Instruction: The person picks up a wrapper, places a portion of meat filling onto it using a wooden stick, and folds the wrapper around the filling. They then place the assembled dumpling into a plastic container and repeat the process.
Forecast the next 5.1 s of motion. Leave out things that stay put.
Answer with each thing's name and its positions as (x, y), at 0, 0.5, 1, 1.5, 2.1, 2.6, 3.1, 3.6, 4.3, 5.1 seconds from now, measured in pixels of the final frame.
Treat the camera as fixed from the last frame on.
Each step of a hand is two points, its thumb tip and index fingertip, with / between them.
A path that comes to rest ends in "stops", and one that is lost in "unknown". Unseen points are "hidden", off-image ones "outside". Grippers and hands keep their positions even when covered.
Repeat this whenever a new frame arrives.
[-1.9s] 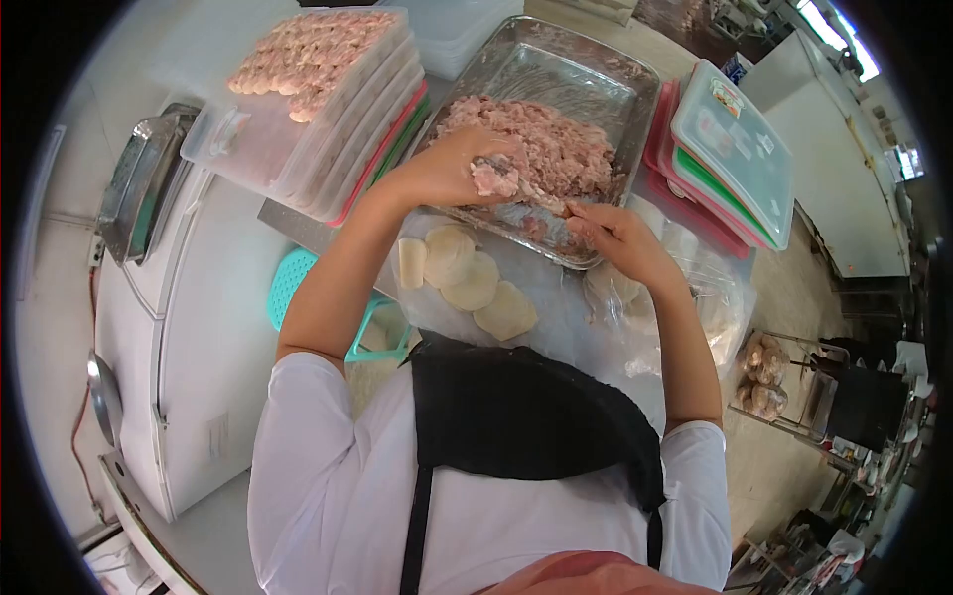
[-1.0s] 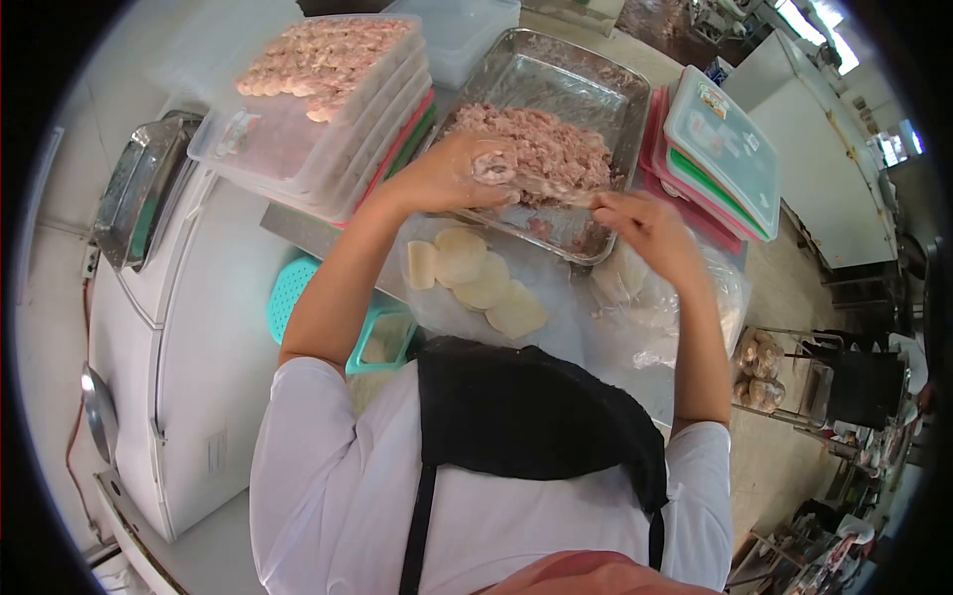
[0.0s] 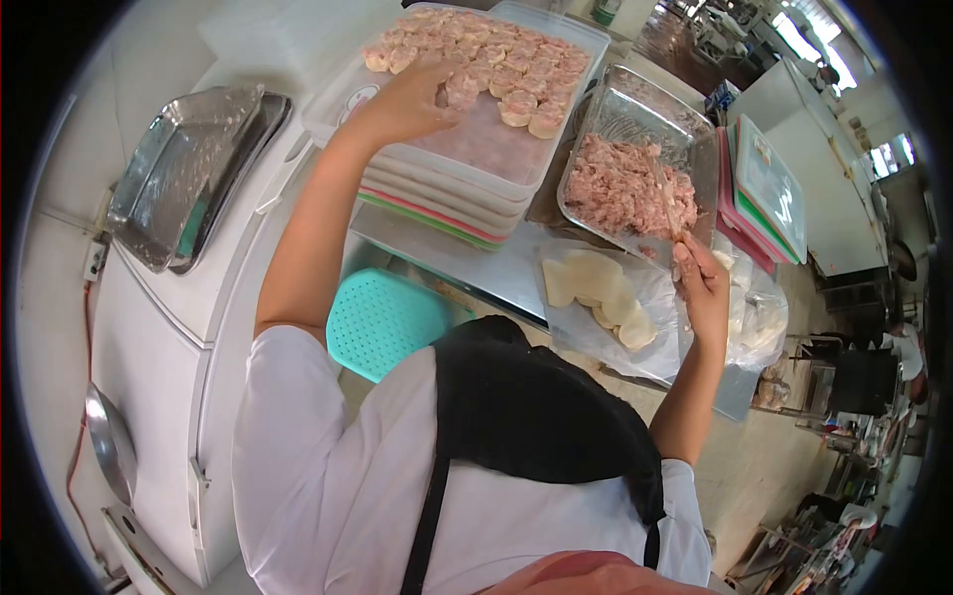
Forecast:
wooden-handled spreading stick: (667, 205) (685, 219) (712, 248) (708, 257) (690, 272) (698, 258) (642, 229) (617, 229) (712, 226) (719, 221)
meat-filled dumpling: (462, 91) (493, 103) stops
round dumpling wrapper: (636, 327) (636, 327) (636, 327) (652, 316) (647, 237) (606, 192) (573, 260) (554, 237) (648, 195) (688, 203)
left hand: (459, 115)/(455, 72) (498, 113)/(504, 59) (638, 336)/(648, 326) (661, 310)/(659, 303) (652, 226)/(648, 213) (604, 173)/(606, 166) (583, 245)/(591, 241) (555, 220)/(562, 211) (622, 156)/(644, 154) (706, 230)/(706, 191)
right hand: (677, 247)/(669, 239) (692, 260)/(681, 250) (734, 255)/(745, 262) (725, 262)/(724, 261) (709, 269)/(710, 272) (725, 272)/(726, 277) (668, 239)/(672, 248) (633, 235)/(638, 244) (732, 250)/(732, 238) (747, 250)/(735, 240)

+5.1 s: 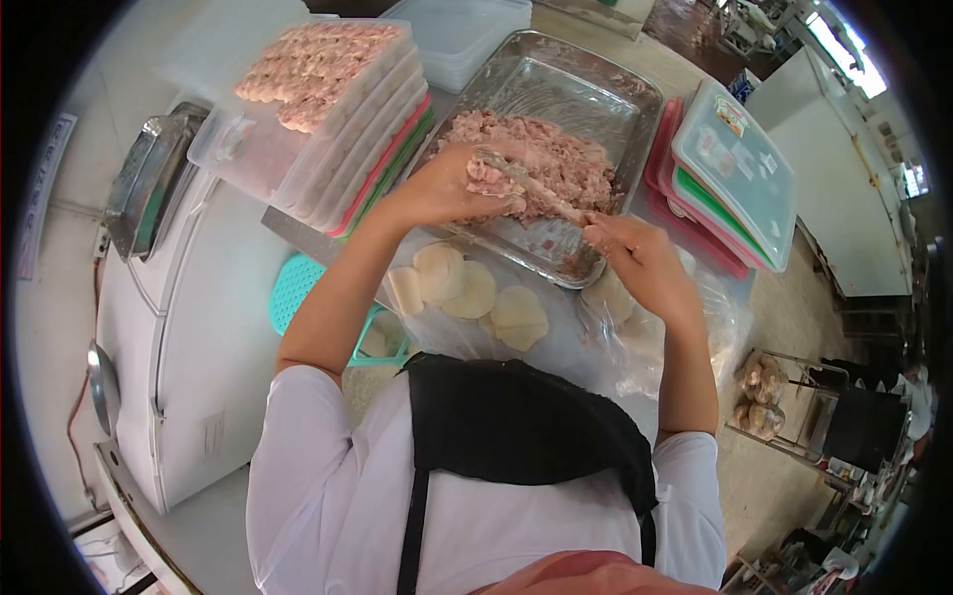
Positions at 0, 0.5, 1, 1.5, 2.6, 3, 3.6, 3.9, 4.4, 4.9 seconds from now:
wooden-handled spreading stick: (545, 195) (543, 196) (535, 206) (596, 211) (381, 188) (439, 218) (456, 176) (548, 227) (546, 252) (570, 223)
round dumpling wrapper: (490, 176) (494, 168) (492, 182) (467, 183) (224, 144) (268, 106) (275, 116) stops
round dumpling wrapper: hidden hidden hidden hidden hidden hidden hidden hidden (528, 322) (516, 294)
left hand: (508, 209)/(523, 156) (503, 190)/(489, 154) (503, 207)/(507, 175) (482, 212)/(488, 147) (231, 163)/(237, 124) (271, 120)/(267, 77) (301, 191)/(344, 118) (468, 318)/(488, 298) (520, 323)/(528, 312) (494, 279)/(504, 279)
right hand: (592, 237)/(591, 223) (572, 221)/(571, 200) (580, 234)/(576, 220) (620, 248)/(619, 234) (386, 232)/(405, 204) (433, 284)/(450, 268) (457, 253)/(472, 233) (581, 246)/(594, 242) (583, 255)/(594, 258) (600, 252)/(605, 257)

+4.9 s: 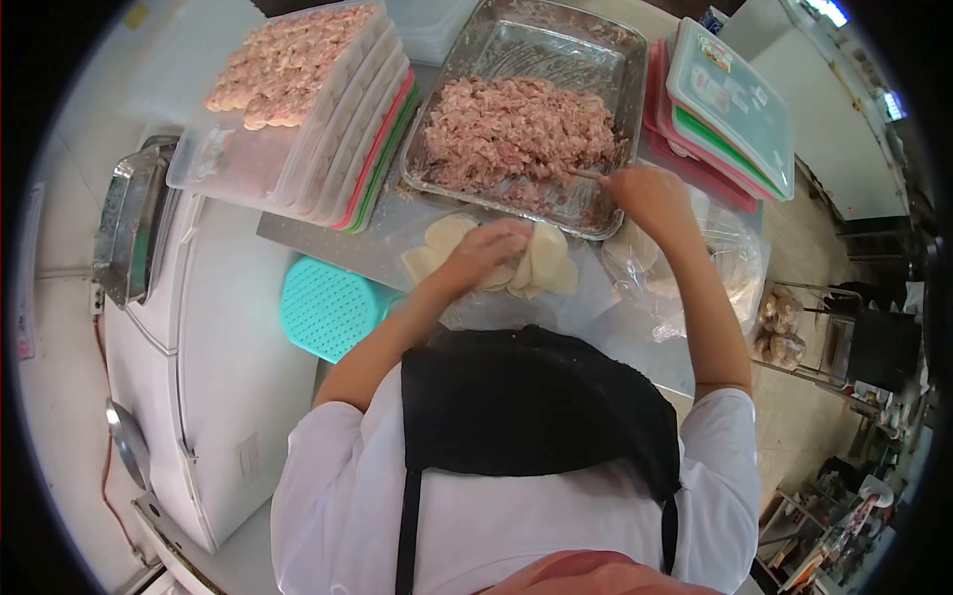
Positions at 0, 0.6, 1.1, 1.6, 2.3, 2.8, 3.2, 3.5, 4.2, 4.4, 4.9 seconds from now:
wooden-handled spreading stick: (585, 174) (464, 183) (467, 191) (493, 187) (503, 139) (499, 142) (508, 140) (563, 130) (563, 150) (601, 148) (551, 140)
round dumpling wrapper: (545, 253) (474, 252) (441, 244) (424, 209) (432, 162) (432, 124) (456, 125) (499, 123) (489, 125) (479, 133) (442, 110)
left hand: (520, 242)/(530, 240) (455, 253)/(462, 234) (423, 272)/(424, 260) (412, 198)/(427, 201) (417, 146)/(440, 136) (381, 86)/(442, 75) (416, 71)/(474, 72) (521, 135)/(520, 77) (507, 143)/(492, 111) (517, 161)/(512, 113) (470, 143)/(464, 97)
right hand: (620, 199)/(625, 204) (479, 190)/(495, 198) (484, 192)/(500, 199) (511, 191)/(519, 192) (510, 161)/(505, 178) (535, 184)/(540, 164) (561, 179)/(562, 154) (622, 179)/(604, 185) (605, 170)/(602, 156) (636, 178)/(629, 163) (587, 163)/(588, 147)

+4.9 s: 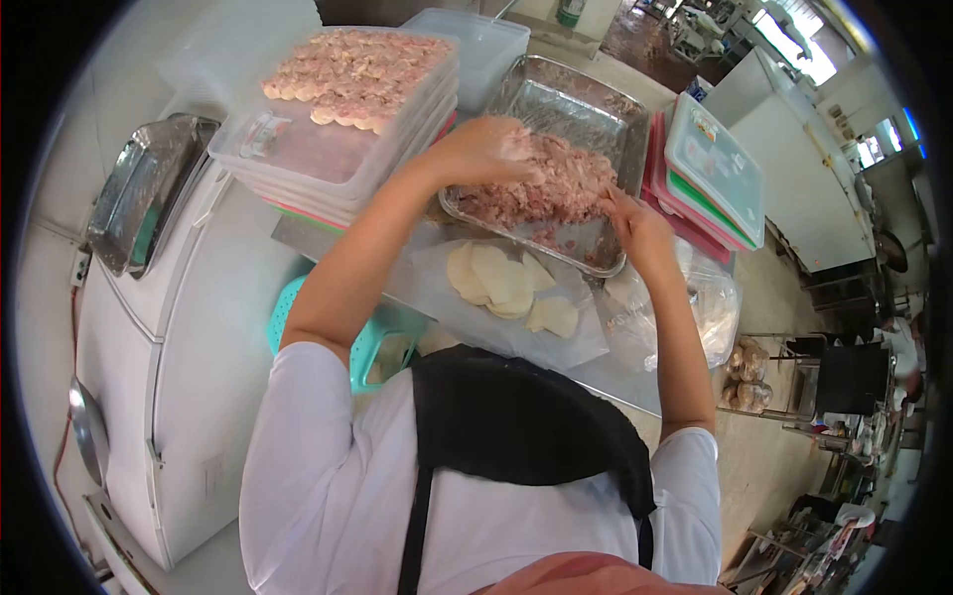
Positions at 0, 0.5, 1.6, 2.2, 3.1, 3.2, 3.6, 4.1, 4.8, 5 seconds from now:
wooden-handled spreading stick: (584, 187) (433, 165) (514, 197) (516, 236) (652, 256) (651, 264) (629, 265) (562, 246) (552, 244) (539, 232)
round dumpling wrapper: (515, 146) (361, 147) (279, 97) (308, 107) hidden hidden hidden hidden hidden hidden
round dumpling wrapper: (554, 315) (554, 315) (554, 315) (554, 315) (554, 315) (554, 315) (566, 311) (485, 242) (438, 189) (436, 189)
left hand: (536, 177)/(529, 140) (377, 184)/(396, 138) (286, 111)/(274, 66) (291, 103)/(285, 58) (514, 193)/(519, 161) (528, 210)/(529, 186) (560, 321)/(563, 310) (467, 225)/(478, 216) (427, 175)/(436, 162) (430, 175)/(435, 159)
right hand: (611, 208)/(611, 196) (484, 207)/(484, 187) (510, 250)/(515, 240) (515, 290)/(514, 279) (664, 305)/(659, 290) (668, 312)/(663, 297) (653, 303)/(648, 288) (594, 261)/(599, 263) (565, 259)/(583, 260) (558, 238)/(576, 247)

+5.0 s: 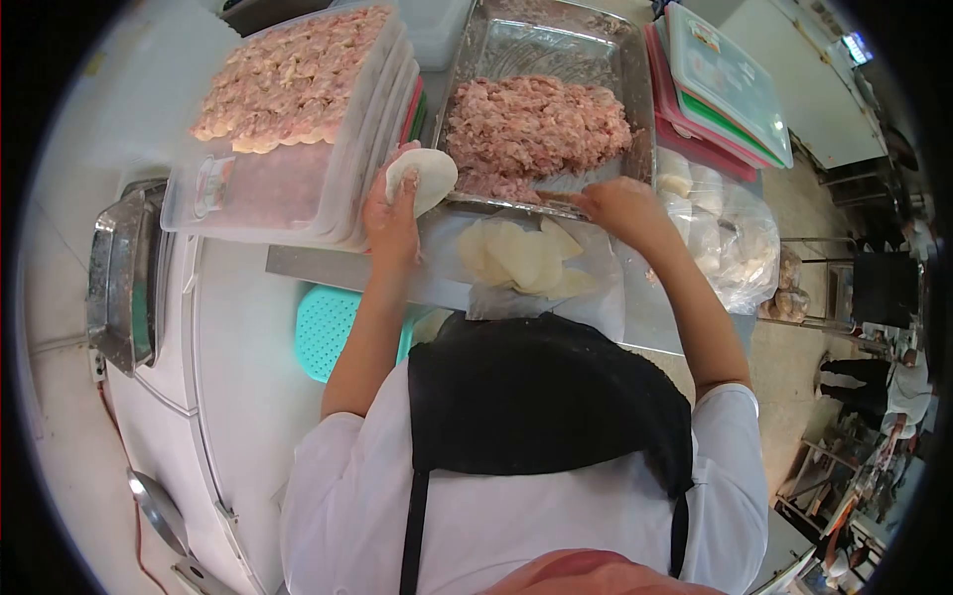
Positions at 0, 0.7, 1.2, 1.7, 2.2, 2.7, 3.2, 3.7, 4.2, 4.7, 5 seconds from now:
wooden-handled spreading stick: (554, 196) (550, 176) (563, 146) (558, 149) (579, 135) (559, 146) (557, 166) (610, 156) (581, 156) (595, 132) (565, 157)
round dumpling wrapper: (421, 180) (431, 139) (495, 146) (492, 122) (507, 123) (495, 127) (512, 141) (490, 117) (520, 136) (494, 143) (392, 148)
left hand: (409, 170)/(410, 147) (418, 132)/(418, 107) (461, 128)/(484, 112) (437, 91)/(498, 86) (530, 135)/(507, 66) (520, 145)/(508, 116) (533, 169)/(536, 125) (526, 143)/(492, 98) (553, 171)/(547, 124) (527, 170)/(514, 130) (441, 183)/(413, 120)
right hand: (577, 200)/(599, 205) (572, 179)/(591, 186) (588, 166)/(584, 178) (613, 178)/(605, 156) (627, 169)/(620, 168) (612, 183)/(605, 156) (613, 202)/(602, 186) (628, 184)/(627, 179) (644, 197)/(633, 183) (668, 191)/(659, 172) (600, 182)/(591, 163)

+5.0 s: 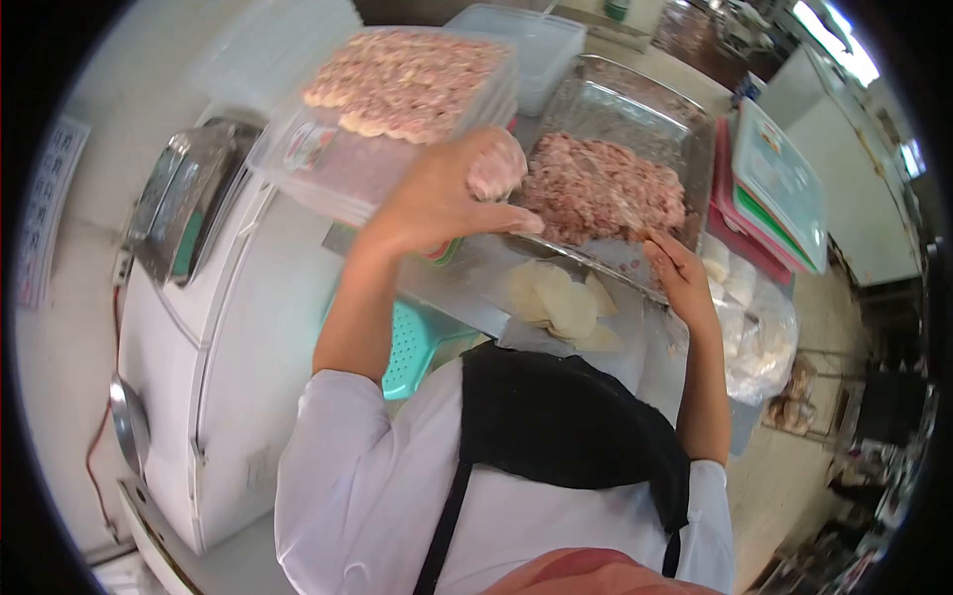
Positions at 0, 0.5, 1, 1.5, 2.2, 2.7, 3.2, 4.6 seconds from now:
wooden-handled spreading stick: (625, 220) (637, 224) (628, 225) (605, 245) (572, 241) (582, 248) (612, 199) (626, 212)
round dumpling wrapper: (496, 168) (315, 104) (342, 109) hidden hidden hidden hidden hidden
round dumpling wrapper: hidden (565, 301) (565, 301) (574, 312) (550, 297) (508, 240) (576, 171) (583, 190)
left hand: (528, 208)/(518, 151) (328, 125)/(303, 81) (349, 116)/(344, 76) (565, 322)/(572, 312) (552, 275)/(567, 275) (500, 227)/(511, 218) (538, 141)/(583, 140) (596, 212)/(587, 186)
right hand: (650, 249)/(645, 231) (651, 250)/(643, 245) (657, 246)/(656, 240) (633, 257)/(635, 259) (588, 244)/(594, 246) (593, 250)/(608, 259) (623, 229)/(621, 220) (659, 252)/(661, 234)

